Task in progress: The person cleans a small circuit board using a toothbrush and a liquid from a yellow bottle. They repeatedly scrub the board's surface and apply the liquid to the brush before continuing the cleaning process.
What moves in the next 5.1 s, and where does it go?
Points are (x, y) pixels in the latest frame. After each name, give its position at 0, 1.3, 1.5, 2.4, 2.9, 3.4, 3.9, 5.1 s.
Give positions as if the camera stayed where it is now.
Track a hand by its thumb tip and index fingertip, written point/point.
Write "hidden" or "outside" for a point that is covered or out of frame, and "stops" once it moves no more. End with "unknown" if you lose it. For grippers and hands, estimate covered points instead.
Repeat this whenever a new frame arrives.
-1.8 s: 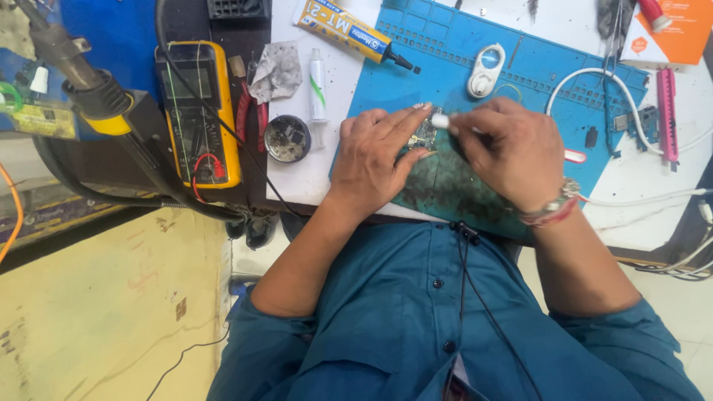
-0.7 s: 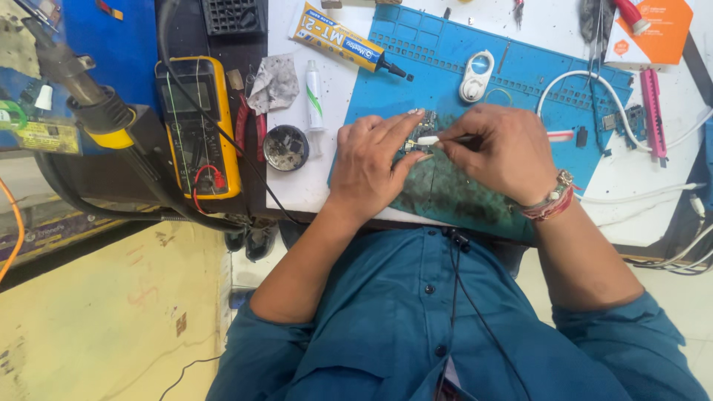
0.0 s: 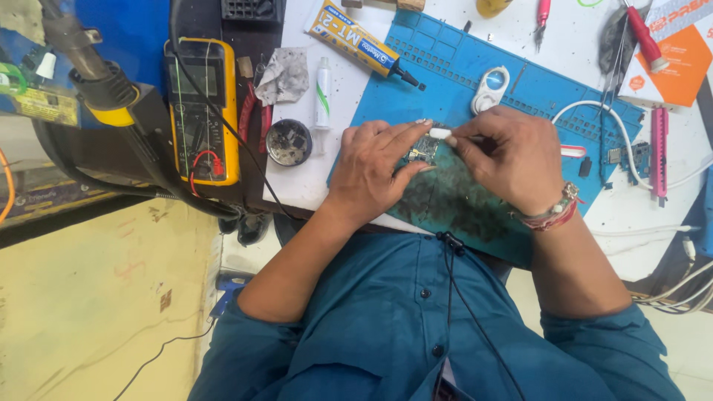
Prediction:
right hand: (454, 152)/(456, 145) (448, 147)/(449, 143) (450, 153)/(450, 147) (437, 145)/(449, 138) (441, 149)/(448, 141) (440, 157)/(455, 152) stops

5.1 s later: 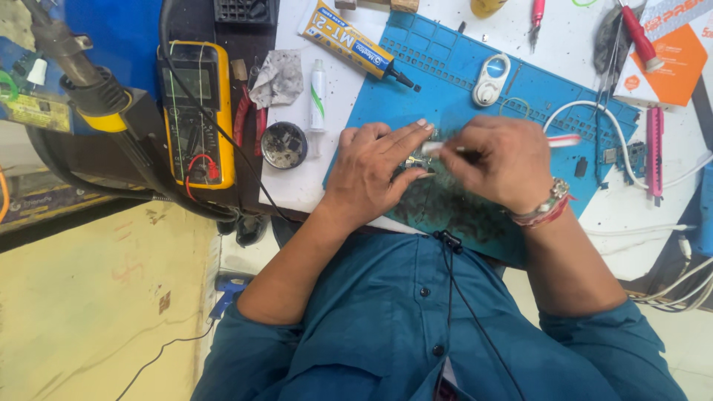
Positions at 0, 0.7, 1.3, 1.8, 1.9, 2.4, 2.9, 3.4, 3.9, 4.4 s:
white and red toothbrush: (501, 145) (503, 144) (502, 150) (502, 152) (505, 149) (509, 144) (506, 148) (508, 156) (530, 143) (527, 154)
right hand: (437, 156)/(452, 152) (436, 155)/(451, 152) (438, 155)/(454, 153) (436, 155)/(456, 154) (435, 154)/(456, 153) (453, 140)/(463, 135) (442, 152)/(456, 149) (444, 150)/(458, 149) (508, 216)/(519, 199) (541, 305)/(552, 280)

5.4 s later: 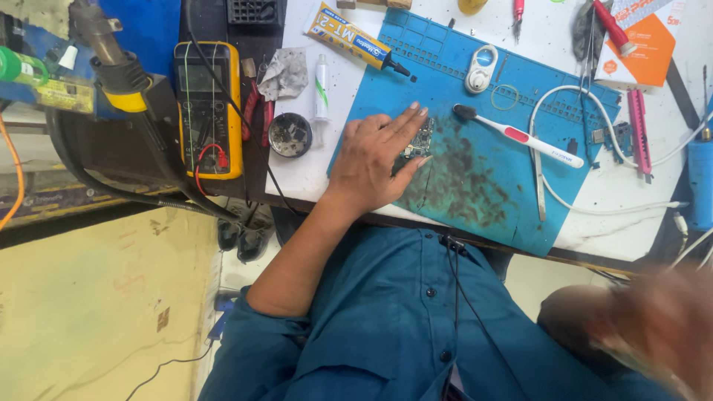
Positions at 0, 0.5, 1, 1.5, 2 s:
yellow squeeze bottle: (471, 6) (486, 77) (499, 138) (481, 157) (476, 157)

